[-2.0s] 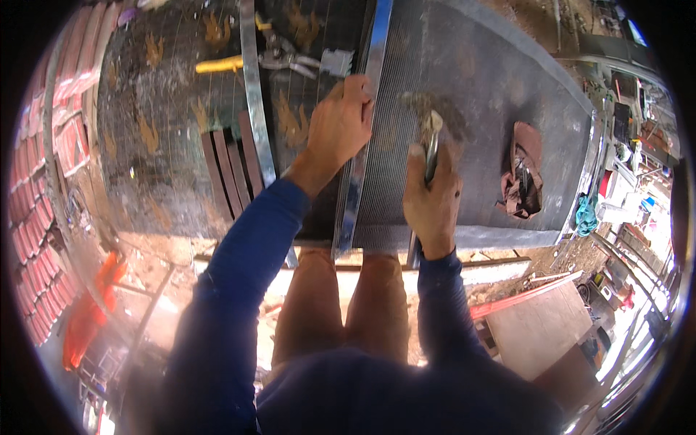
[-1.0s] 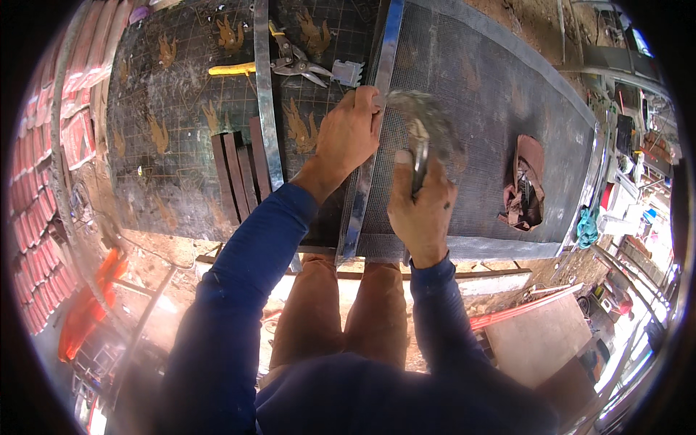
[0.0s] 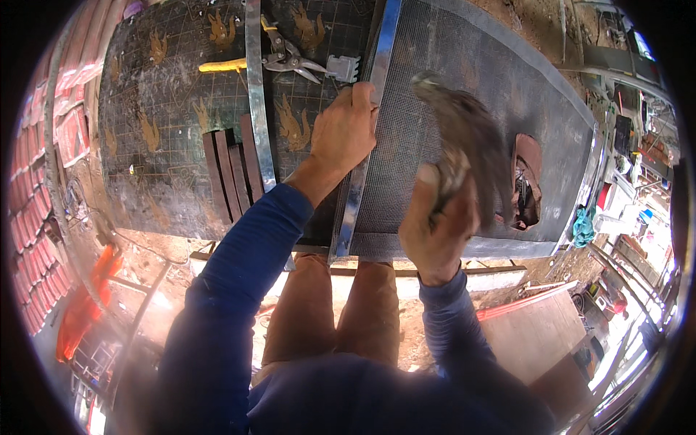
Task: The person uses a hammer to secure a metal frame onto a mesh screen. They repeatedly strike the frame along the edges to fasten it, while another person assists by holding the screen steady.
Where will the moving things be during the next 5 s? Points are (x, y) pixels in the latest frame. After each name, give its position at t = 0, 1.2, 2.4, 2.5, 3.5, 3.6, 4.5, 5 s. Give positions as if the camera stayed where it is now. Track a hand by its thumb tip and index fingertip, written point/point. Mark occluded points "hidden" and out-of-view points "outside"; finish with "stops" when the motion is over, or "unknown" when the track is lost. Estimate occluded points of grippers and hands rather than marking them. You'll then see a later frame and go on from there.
claw hammer with metal handle: (452, 165) (448, 157) (418, 152) (426, 156) (403, 142) (405, 141) (403, 155) (419, 156)
left hand: (375, 114)/(370, 93) (375, 113)/(368, 93) (372, 113)/(369, 93) (372, 113)/(370, 93) (378, 117)/(373, 99) (373, 117)/(371, 103) (377, 116)/(367, 113) (379, 114)/(368, 112)
right hand: (414, 164)/(424, 148) (417, 161)/(425, 152) (400, 157)/(409, 167) (403, 158)/(413, 168) (390, 149)/(401, 159) (390, 149)/(402, 159) (389, 177)/(396, 192) (399, 179)/(401, 197)

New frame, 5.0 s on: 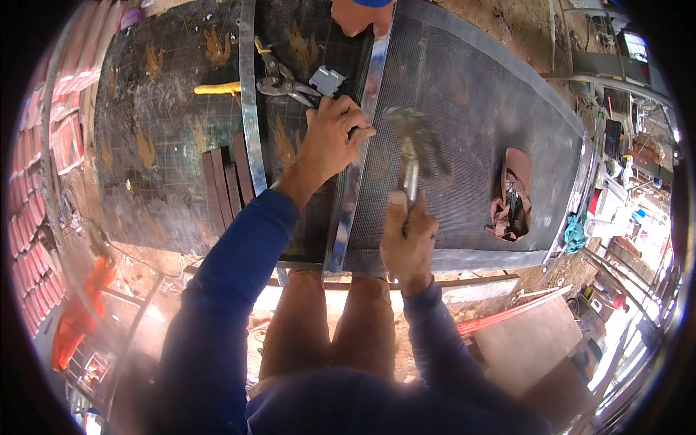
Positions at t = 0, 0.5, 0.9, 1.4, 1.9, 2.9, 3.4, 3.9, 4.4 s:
claw hammer with metal handle: (411, 174) (446, 180) (428, 179) (392, 170) (388, 172) (414, 170) (447, 192) (389, 169) (448, 257)
left hand: (372, 132)/(361, 130) (372, 134)/(362, 130) (368, 133)/(362, 130) (367, 134)/(359, 130) (361, 135)/(359, 125) (361, 147)/(362, 120) (362, 143)/(363, 118) (362, 148)/(361, 122) (369, 155)/(334, 133)
right hand: (392, 198)/(394, 214) (409, 211)/(402, 218) (395, 209)/(399, 198) (379, 192)/(386, 200) (374, 188)/(383, 206) (394, 197)/(393, 208) (392, 209)/(390, 207) (380, 186)/(385, 202) (438, 275)/(435, 282)

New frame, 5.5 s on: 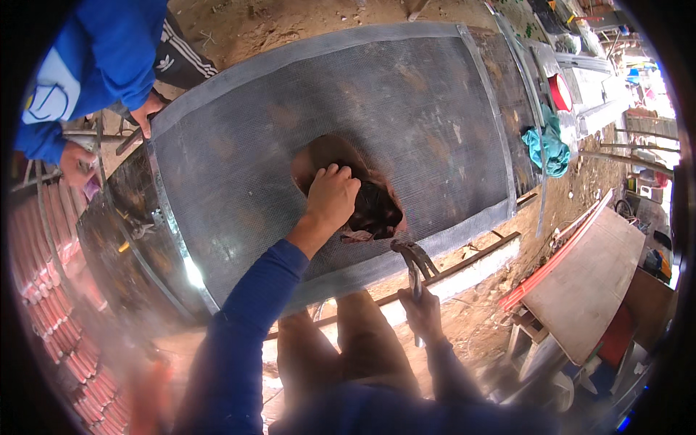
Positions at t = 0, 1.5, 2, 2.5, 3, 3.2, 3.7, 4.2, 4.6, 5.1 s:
claw hammer with metal handle: (414, 276) (261, 252) (273, 239) (276, 238) (281, 231) (274, 226) (255, 217) (187, 176) (180, 154) (173, 152)
left hand: (353, 193)/(353, 190) (151, 130)/(151, 128) stops
right hand: (400, 297)/(398, 293) (249, 282)/(263, 285) (259, 272)/(270, 271) (263, 267)/(275, 267) (272, 266)/(278, 260) (262, 258)/(277, 259) (242, 247)/(258, 248) (182, 188)/(191, 204) (180, 160)/(180, 182) (174, 154)/(174, 177)

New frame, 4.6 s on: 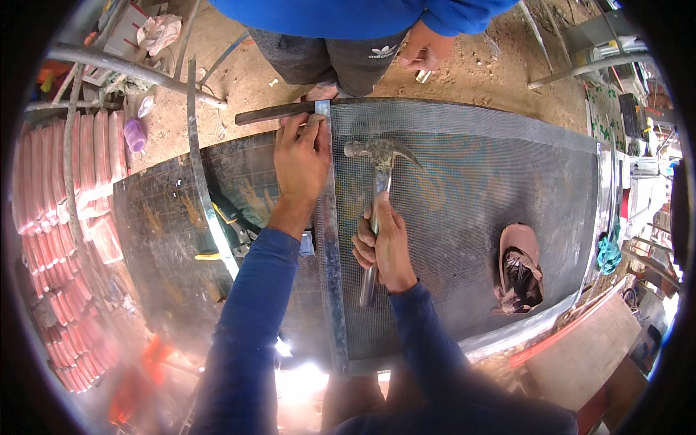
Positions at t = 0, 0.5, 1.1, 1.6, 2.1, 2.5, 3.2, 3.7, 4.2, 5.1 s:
claw hammer with metal handle: (382, 183) (371, 174) (372, 171) (374, 174) (374, 176) (379, 176) (386, 170) (359, 124) (357, 123) (376, 113)
right hand: (386, 193)/(366, 219) (378, 181)/(360, 209) (375, 180)/(358, 206) (378, 182)/(359, 211) (378, 184)/(362, 212) (383, 186)/(367, 216) (387, 183)/(378, 214) (345, 151)/(372, 169) (343, 151)/(369, 167) (347, 147)/(375, 161)

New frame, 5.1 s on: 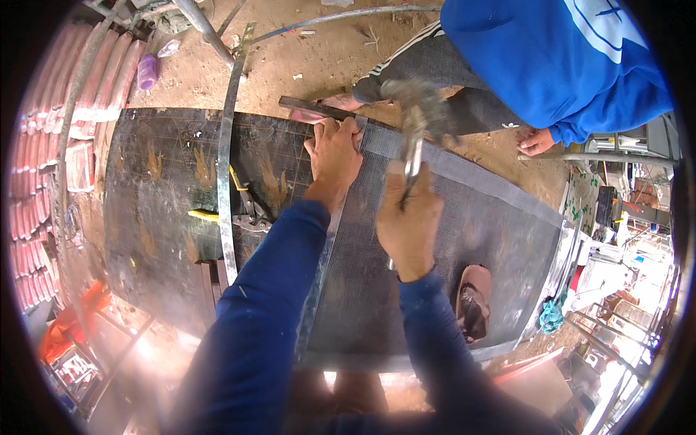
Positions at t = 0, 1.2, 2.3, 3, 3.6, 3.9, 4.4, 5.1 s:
claw hammer with metal handle: (413, 147) (383, 156) (390, 160) (395, 150) (419, 143) (396, 154) (416, 180) (400, 157)
right hand: (385, 163)/(397, 181) (377, 172)/(392, 185) (376, 177)/(386, 196) (380, 170)/(393, 181) (385, 165)/(396, 182) (382, 168)/(390, 185) (402, 192)/(405, 214) (385, 172)/(393, 195)

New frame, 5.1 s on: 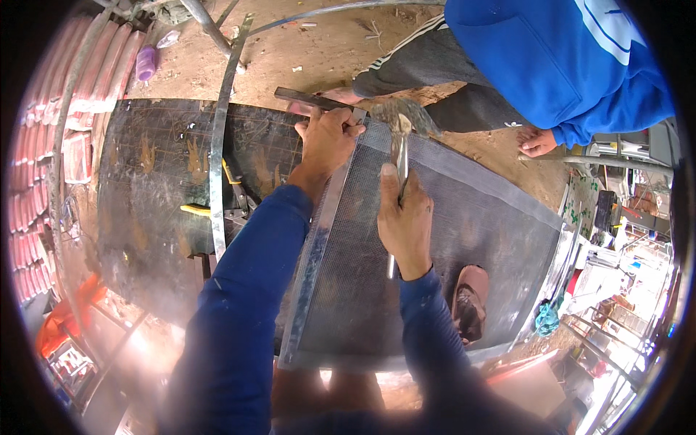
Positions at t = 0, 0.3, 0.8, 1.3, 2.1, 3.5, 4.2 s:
claw hammer with metal handle: (400, 152) (380, 146) (393, 139) (426, 127) (390, 144) (374, 150) (417, 257)
left hand: (360, 130)/(350, 131) (361, 129)/(351, 130) (360, 130)/(351, 131) (359, 131)/(351, 130) (362, 131)/(354, 131) (363, 128)/(355, 126) (347, 162)/(339, 141)
right hand: (384, 168)/(391, 192) (373, 161)/(386, 184) (380, 156)/(391, 178) (384, 153)/(398, 174) (375, 163)/(391, 179) (369, 168)/(385, 186) (399, 272)/(402, 287)

